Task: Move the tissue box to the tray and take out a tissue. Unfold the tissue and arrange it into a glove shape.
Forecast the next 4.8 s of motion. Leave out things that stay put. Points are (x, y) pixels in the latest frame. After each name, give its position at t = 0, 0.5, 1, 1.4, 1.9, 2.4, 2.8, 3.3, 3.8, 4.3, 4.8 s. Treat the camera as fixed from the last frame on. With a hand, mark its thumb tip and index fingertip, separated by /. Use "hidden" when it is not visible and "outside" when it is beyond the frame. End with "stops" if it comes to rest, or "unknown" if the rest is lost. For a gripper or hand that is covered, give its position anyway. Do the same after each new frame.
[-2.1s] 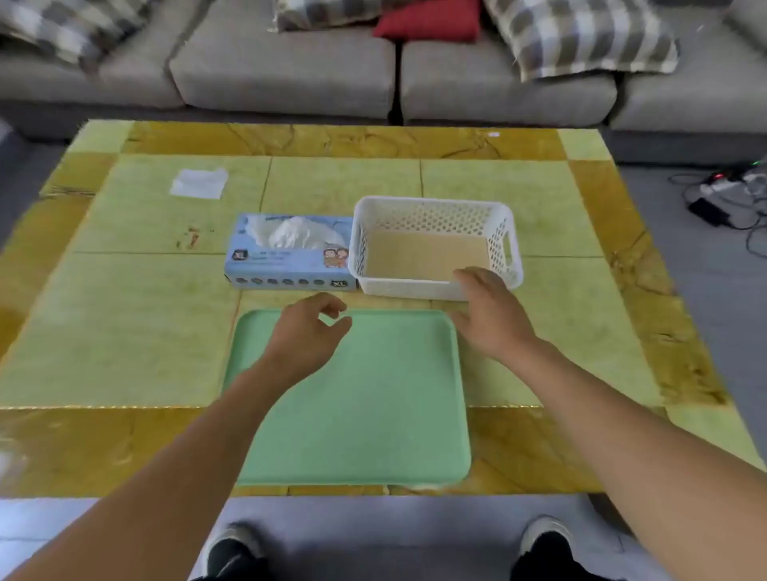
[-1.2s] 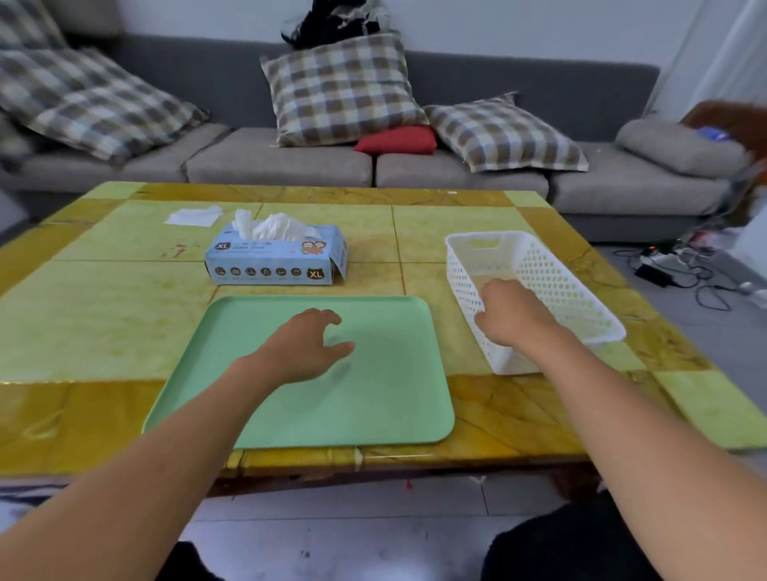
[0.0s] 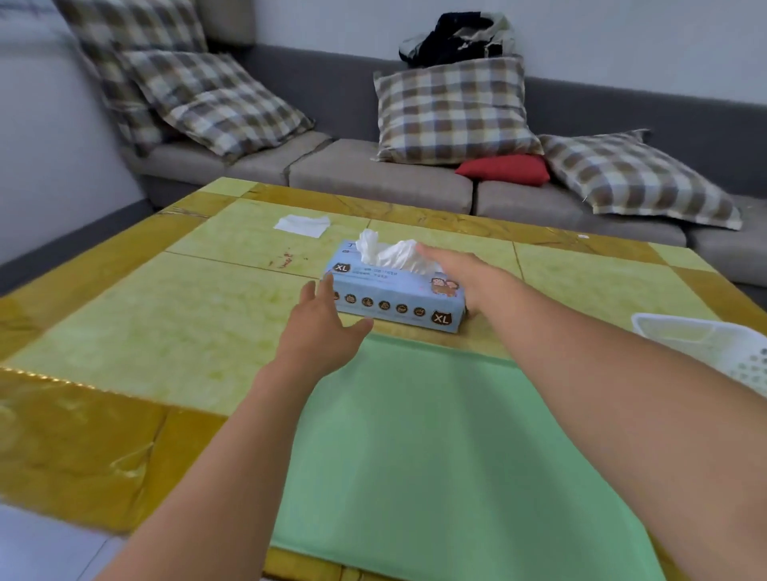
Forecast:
blue tissue box: (395, 289) (447, 310) (504, 326) (498, 330) stops
bunch of white gloves: (393, 254) (393, 254) (467, 281) (497, 273) (489, 281) (524, 248) (554, 206) (381, 319) (374, 398) stops
left hand: (369, 316)/(326, 267) (393, 301)/(386, 289) (489, 322)/(451, 283) (476, 312)/(448, 288) (473, 317)/(456, 268) (470, 314)/(454, 284) (472, 316)/(455, 283) (294, 267)/(316, 293) (375, 381)/(370, 349) (370, 389)/(339, 347) (341, 348)/(337, 328)
right hand: (405, 247)/(454, 259) (486, 317)/(509, 278) (469, 304)/(491, 288) (503, 264)/(530, 261) (487, 322)/(488, 292) (535, 257)/(547, 246) (562, 190)/(555, 173) (388, 333)/(382, 325) (396, 411)/(412, 362) (423, 334)/(429, 304) (418, 408)/(411, 414)

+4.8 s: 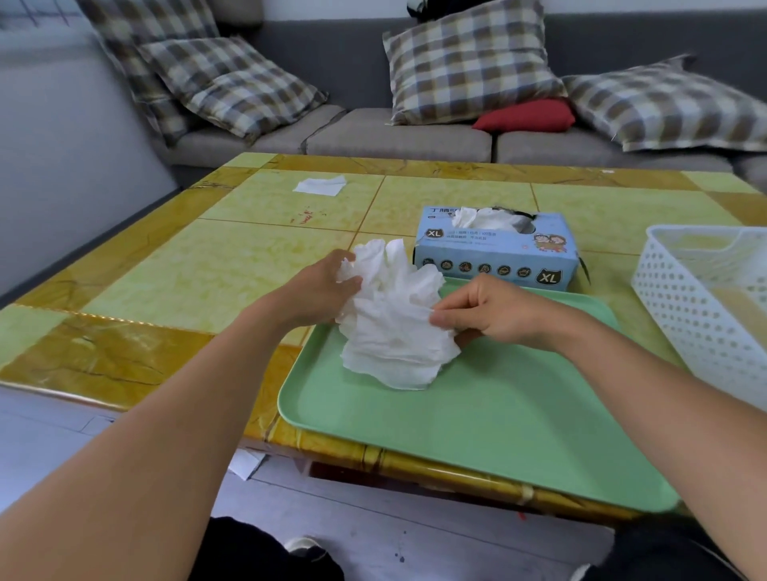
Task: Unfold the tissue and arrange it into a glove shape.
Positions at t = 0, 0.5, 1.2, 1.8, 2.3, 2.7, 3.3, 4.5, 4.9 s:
bunch of white gloves: (393, 314) (394, 311) (391, 299) (372, 290) (372, 290) (372, 290) (412, 335) (409, 319) (409, 319)
white disposable glove: hidden hidden (560, 299) (555, 308) (543, 311) (542, 296) (566, 307) (567, 302) (558, 319)
left hand: (359, 276)/(355, 262) (398, 330)/(391, 273) (374, 309)/(357, 273) (543, 242)/(540, 248) (569, 254)/(554, 227) (446, 280)/(400, 227) (448, 308)/(389, 256) (561, 236)/(570, 243) (507, 341)/(532, 349)
right hand: (431, 319)/(426, 327) (432, 293)/(419, 297) (588, 225)/(547, 262) (592, 248)/(573, 277) (584, 263)/(546, 247) (565, 241)/(565, 242) (551, 254)/(585, 265) (608, 247)/(634, 225) (594, 360)/(563, 339)

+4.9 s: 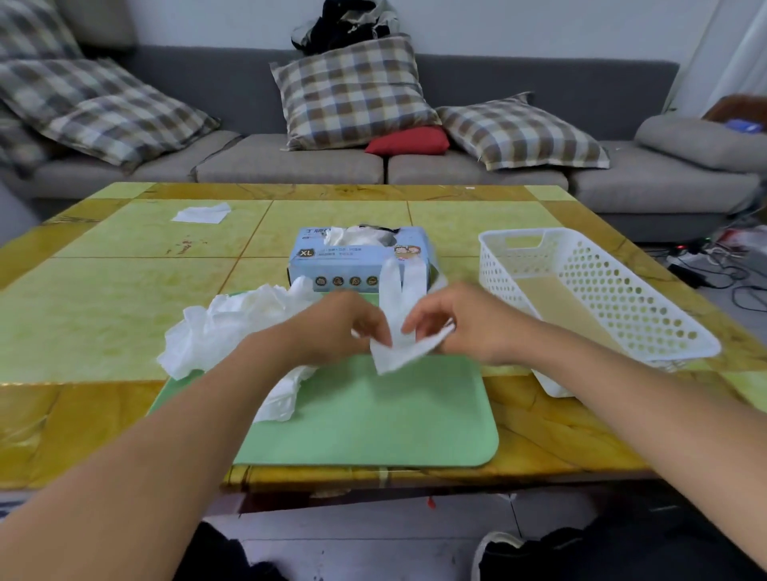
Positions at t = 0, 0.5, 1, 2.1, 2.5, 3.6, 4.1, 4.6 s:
bunch of white gloves: (234, 335) (234, 335) (234, 335) (246, 365) (240, 365) (235, 344) stops
white disposable glove: (405, 317) (415, 384) (417, 384) (409, 394) stops
white disposable glove: hidden hidden hidden (275, 360) (292, 338) (397, 297) (379, 305) (412, 302)
left hand: (365, 343)/(385, 347) (399, 378)/(387, 361) (403, 414)/(392, 355) (265, 399)/(297, 332) (254, 382)/(276, 307) (368, 250)/(387, 256) (420, 239)/(412, 267) (417, 224)/(393, 216)
right hand: (433, 348)/(407, 334) (419, 345)/(412, 345) (396, 342)/(383, 345) (282, 356)/(284, 351) (333, 303)/(334, 316) (425, 268)/(410, 295) (411, 285)/(407, 253) (440, 231)/(409, 237)

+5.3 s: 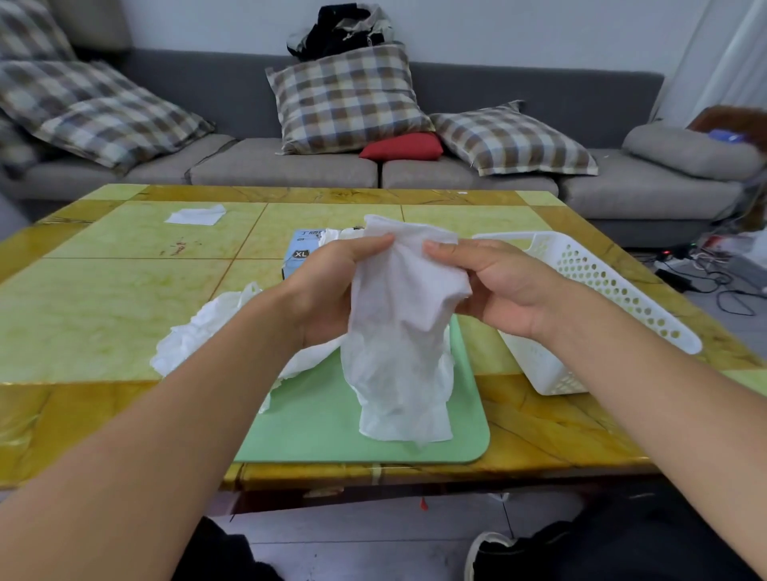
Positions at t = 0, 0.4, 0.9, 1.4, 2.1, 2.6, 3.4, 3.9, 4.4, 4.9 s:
white disposable glove: (401, 305) (407, 331) (427, 189) (401, 334) (406, 374) (412, 381) (412, 370) (412, 367) stops
left hand: (390, 242)/(421, 259) (400, 256)/(409, 278) (393, 175)/(405, 180) (368, 358)/(379, 360) (391, 380)/(388, 357) (386, 408)/(370, 347) (395, 425)/(393, 349) (394, 429)/(389, 355) (358, 422)/(380, 409) (390, 417)/(378, 409)
right hand: (422, 250)/(412, 254) (429, 265)/(416, 264) (455, 178)/(447, 167) (433, 379)/(433, 380) (410, 338)/(404, 337) (385, 334)/(372, 329) (425, 329)/(431, 304) (444, 325)/(445, 318) (459, 442)/(434, 417) (420, 417)/(432, 410)

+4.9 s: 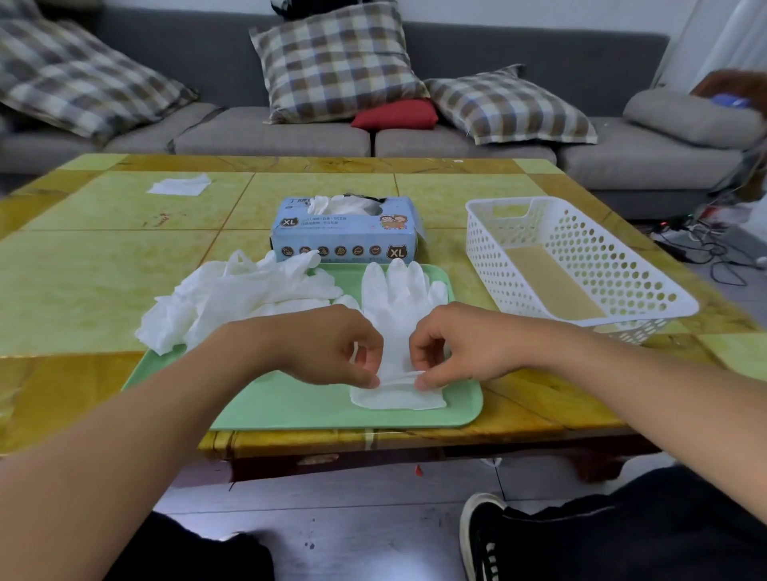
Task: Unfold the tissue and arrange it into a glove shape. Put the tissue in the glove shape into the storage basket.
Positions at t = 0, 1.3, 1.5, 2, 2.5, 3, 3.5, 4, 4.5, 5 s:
white disposable glove: (399, 353) (405, 296) (411, 271) (532, 206) (600, 180) (554, 180) (571, 263) (570, 276) (551, 307) (544, 293)
white disposable glove: (399, 333) (405, 290) (410, 264) (522, 199) (589, 177) (549, 177) (567, 263) (567, 274) (546, 305) (539, 290)
left hand: (383, 382)/(370, 375) (395, 284)/(401, 276) (392, 198)/(397, 222) (495, 108)/(502, 127) (570, 101)/(570, 116) (550, 105)/(549, 115) (559, 278)/(560, 273) (560, 322)/(570, 340) (531, 286)/(525, 287) (527, 262)/(526, 269)
right hand: (413, 383)/(425, 375) (447, 275)/(429, 280) (457, 176)/(401, 203) (565, 100)/(539, 103) (636, 111)/(616, 109) (589, 124)/(574, 125) (592, 285)/(595, 275) (620, 331)/(597, 336) (568, 343)/(514, 280) (544, 319)/(539, 313)

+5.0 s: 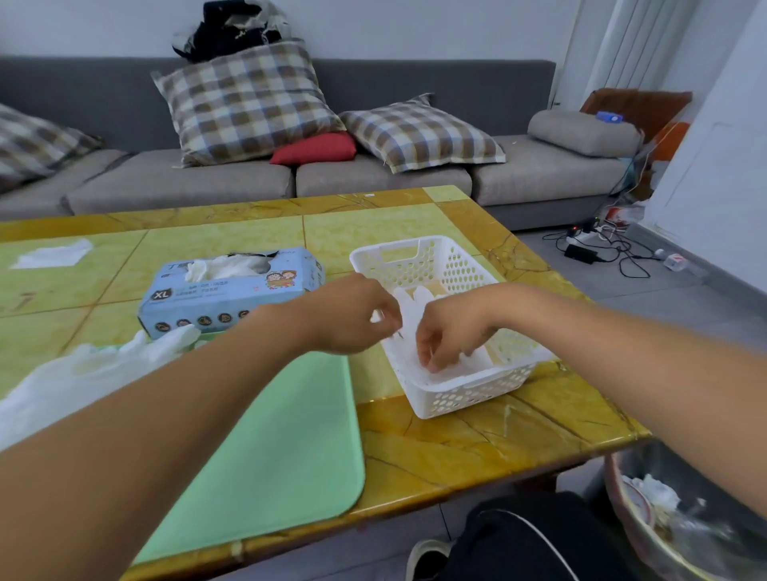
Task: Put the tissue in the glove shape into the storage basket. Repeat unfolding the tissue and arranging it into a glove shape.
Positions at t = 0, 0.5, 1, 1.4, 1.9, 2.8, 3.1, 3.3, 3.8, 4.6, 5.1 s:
bunch of white gloves: (84, 381) (84, 381) (84, 381) (84, 381) (84, 381) (156, 404) (151, 405) (170, 396) (133, 406) outside outside
white disposable glove: (429, 341) (430, 322) (429, 329) stops
white disposable glove: (425, 338) (428, 318) (428, 325) stops
white disposable glove: hidden hidden hidden hidden hidden (82, 420) (121, 404) (123, 385) (212, 333) (214, 348) (198, 359)
left hand: (398, 318)/(404, 323) (420, 364)/(411, 361) (432, 336)/(419, 319) (444, 356)/(412, 332) (288, 298)/(280, 282) (59, 364)/(63, 393) (102, 470)/(112, 380) (109, 424)/(111, 366) (98, 431)/(86, 326) (185, 270)/(203, 296) (238, 314)/(244, 289)
right hand: (432, 368)/(427, 363) (435, 369)/(459, 380) (446, 303)/(444, 305) (442, 290)/(433, 290) (304, 252)/(301, 247) (81, 399)/(103, 373) (134, 356)/(134, 360) (157, 343)/(151, 350) (224, 319)/(203, 320) (220, 335)/(229, 307) (219, 365)/(175, 343)

